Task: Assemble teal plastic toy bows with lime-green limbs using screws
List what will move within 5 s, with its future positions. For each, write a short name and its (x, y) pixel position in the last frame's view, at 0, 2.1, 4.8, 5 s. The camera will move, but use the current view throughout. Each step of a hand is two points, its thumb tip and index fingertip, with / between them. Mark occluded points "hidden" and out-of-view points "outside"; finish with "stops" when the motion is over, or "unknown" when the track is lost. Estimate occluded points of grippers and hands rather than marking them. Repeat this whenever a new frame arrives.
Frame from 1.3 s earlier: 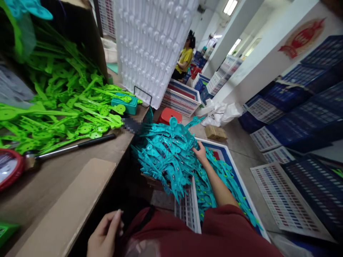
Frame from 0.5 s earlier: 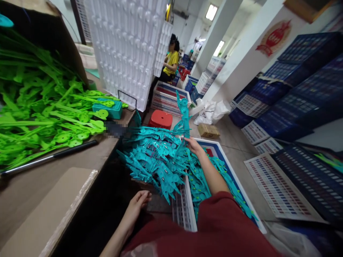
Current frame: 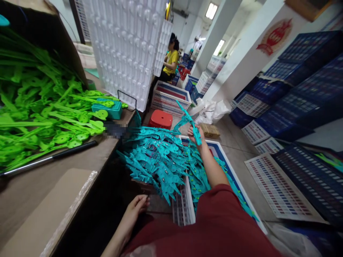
teal plastic toy bow body with wires: (194, 128) hidden outside outside

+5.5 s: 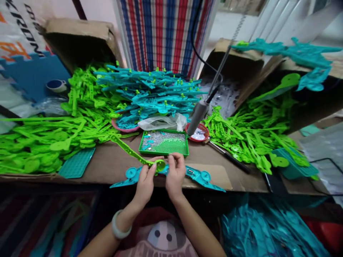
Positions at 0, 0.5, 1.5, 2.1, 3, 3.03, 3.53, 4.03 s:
lime-green plastic bow limb: (138, 156) (155, 155) (152, 159) (153, 159) (158, 163) (158, 163) (140, 167) (146, 169)
left hand: (156, 166)/(161, 162) (154, 175)/(157, 172) (149, 165)/(151, 177) (159, 175)/(158, 169) (147, 174)/(149, 171) (146, 175)/(149, 171) (143, 177)/(143, 178) (143, 181)/(145, 174)
right hand: (172, 156)/(170, 156) (152, 167)/(155, 169) (160, 167)/(158, 165) (169, 171)/(167, 175) (148, 173)/(149, 172) (148, 173)/(149, 172) (151, 180)/(153, 185) (149, 178)/(155, 180)

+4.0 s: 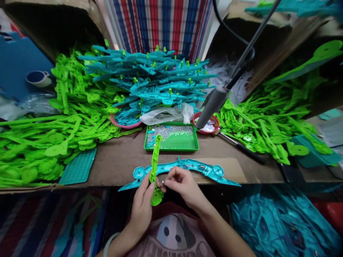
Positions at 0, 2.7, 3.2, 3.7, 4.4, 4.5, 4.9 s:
lime-green plastic bow limb: (154, 168) (112, 157) (111, 156) (108, 157) (141, 147) (142, 147) (151, 143)
left hand: (154, 183)/(154, 173) (111, 169)/(120, 169) (114, 160)/(117, 161) (113, 161)/(115, 162) (136, 158)/(143, 158) (139, 157)/(145, 158) (144, 159)/(145, 151)
right hand: (161, 181)/(167, 182) (173, 154)/(175, 152) (166, 134)/(154, 132) (160, 137)/(158, 139) (146, 159)/(143, 157) (152, 154)/(152, 158) (168, 152)/(164, 153)

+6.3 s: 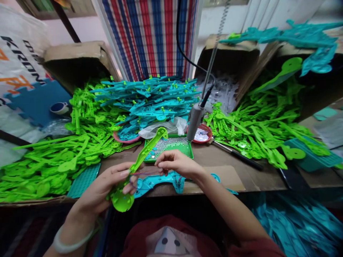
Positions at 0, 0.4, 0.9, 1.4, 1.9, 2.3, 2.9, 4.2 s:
lime-green plastic bow limb: (138, 164) (147, 154) (148, 152) (159, 172) (162, 168) (158, 180) (152, 175) (168, 167)
left hand: (134, 172)/(141, 165) (144, 165)/(146, 157) (145, 168)/(148, 158) (161, 174)/(164, 167) (162, 177)/(166, 164) (162, 174)/(169, 172) (156, 176)/(153, 162) (168, 182)/(171, 176)
right hand: (157, 166)/(157, 165) (167, 159)/(163, 155) (159, 163)/(157, 164) (166, 163)/(164, 167) (167, 166)/(166, 171) (168, 169)/(164, 169) (176, 173)/(176, 174) (169, 178)/(173, 182)

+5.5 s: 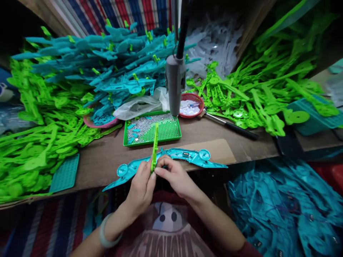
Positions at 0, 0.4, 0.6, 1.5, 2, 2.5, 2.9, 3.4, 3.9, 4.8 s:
lime-green plastic bow limb: (154, 153) (156, 161) (155, 161) (132, 165) (127, 168) (116, 201) (129, 164) (148, 161) (152, 162) (141, 156)
left hand: (154, 172)/(160, 161) (157, 170)/(161, 175) (157, 167)/(161, 164) (154, 170)/(156, 169) (150, 171)/(151, 172) (145, 177)/(147, 177) (148, 169)/(149, 173) (153, 179)/(155, 170) (154, 178)/(158, 165) (140, 168)/(149, 165)
right hand: (154, 169)/(159, 173) (156, 170)/(162, 176) (158, 168)/(162, 174) (159, 168)/(161, 175) (154, 174)/(155, 178) (150, 177)/(150, 182) (152, 174)/(151, 177) (152, 175)/(157, 176) (146, 176)/(154, 177) (159, 165)/(158, 166)

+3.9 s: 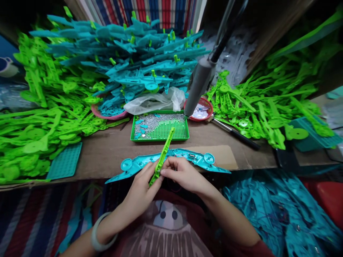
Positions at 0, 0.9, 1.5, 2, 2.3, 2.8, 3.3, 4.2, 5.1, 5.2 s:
lime-green plastic bow limb: (162, 158) (153, 152) (135, 139) (140, 148) (148, 169) (155, 151) (156, 151) (156, 157) (158, 160) (158, 160)
left hand: (162, 175)/(167, 162) (152, 163)/(159, 162) (133, 160)/(138, 146) (136, 161)/(144, 144) (149, 167)/(156, 150) (156, 154)/(161, 145) (156, 157)/(160, 149) (155, 165)/(159, 155) (157, 169)/(163, 157) (157, 171)/(163, 158)
right hand: (157, 172)/(164, 174) (172, 162)/(170, 163) (156, 159)/(151, 141) (162, 150)/(151, 149) (159, 144)/(153, 147) (162, 149)/(163, 152) (163, 151)/(156, 150) (162, 156)/(163, 159) (161, 159)/(162, 162) (161, 160)/(161, 163)

